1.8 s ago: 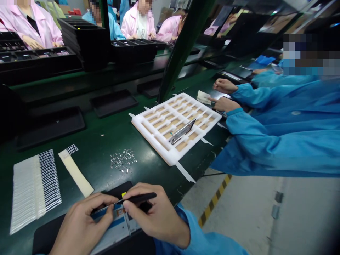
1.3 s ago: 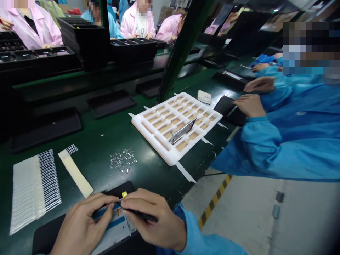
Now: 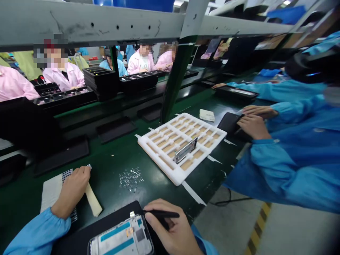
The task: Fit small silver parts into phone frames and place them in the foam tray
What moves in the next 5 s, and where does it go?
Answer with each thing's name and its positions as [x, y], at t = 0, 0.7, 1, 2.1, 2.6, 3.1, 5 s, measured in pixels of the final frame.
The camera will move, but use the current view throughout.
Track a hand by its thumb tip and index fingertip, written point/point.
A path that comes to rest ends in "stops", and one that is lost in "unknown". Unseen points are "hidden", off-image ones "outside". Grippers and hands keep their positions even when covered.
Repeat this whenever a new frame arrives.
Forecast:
black tweezers: [161, 213] [149, 226] [144, 231] [161, 225] [184, 213] [170, 209] [150, 192]
phone frame with blue strips: [120, 239] [128, 235] [125, 243] [128, 242] [54, 154] hidden hidden
right hand: [147, 213]/[143, 214] [135, 248]/[128, 253] [145, 224]/[133, 226] [152, 222]/[144, 211] [186, 201]/[169, 208] [182, 196]/[160, 202] [141, 191]/[140, 189]

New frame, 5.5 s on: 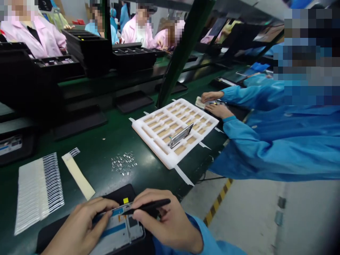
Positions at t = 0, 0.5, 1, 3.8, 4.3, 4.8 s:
black tweezers: [148, 206] [138, 205] [138, 203] hidden [160, 181] [170, 188]
phone frame with blue strips: [181, 135] [181, 135] [181, 135] [181, 131] [187, 127] [165, 164]
left hand: [116, 208]/[122, 205] [116, 209]/[123, 205] [116, 209]/[122, 206] [196, 124]/[192, 116] [186, 124]/[184, 119] unknown
right hand: [135, 211]/[130, 208] [129, 209]/[123, 209] [129, 208]/[123, 208] unknown

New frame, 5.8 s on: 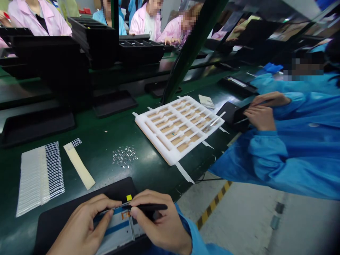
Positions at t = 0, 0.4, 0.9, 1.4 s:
black tweezers: [148, 207] [148, 210] [146, 215] [145, 218]
left hand: [115, 207]/[124, 203] [118, 208]/[122, 204] [119, 206]/[122, 205] [110, 212]/[121, 203]
right hand: [133, 207]/[127, 208] [133, 209]/[128, 209] [133, 213]/[126, 211] [132, 214]/[124, 214]

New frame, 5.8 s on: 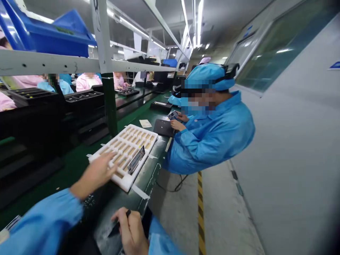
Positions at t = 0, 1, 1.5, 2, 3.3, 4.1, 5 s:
black tweezers: [119, 225] [104, 209] [104, 210] [106, 225] [91, 252] outside [113, 225]
phone frame with blue strips: [137, 160] hidden hidden hidden outside outside outside
right hand: [123, 210]/[110, 221] [96, 212]/[96, 210] [94, 213]/[95, 211] [92, 234]/[89, 237] outside outside [104, 230]/[101, 232]

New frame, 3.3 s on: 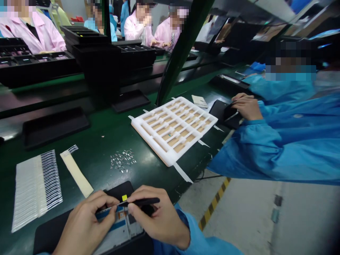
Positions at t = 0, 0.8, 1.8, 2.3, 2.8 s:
black tweezers: [140, 202] [139, 209] [158, 189] [147, 219] [138, 223]
phone frame with blue strips: [116, 227] [111, 228] [115, 219] [120, 225] [115, 230]
left hand: [116, 205]/[119, 209] [101, 200]/[104, 192] unknown
right hand: [130, 204]/[125, 205] [129, 209]/[122, 208] [149, 188]/[145, 188] [143, 212]/[129, 203] [131, 207]/[126, 211]

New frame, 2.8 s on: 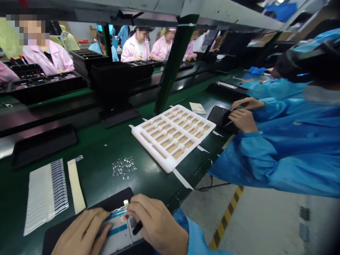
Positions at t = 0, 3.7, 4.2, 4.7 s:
black tweezers: [138, 227] hidden hidden [220, 198]
phone frame with blue strips: [116, 232] [3, 158] stops

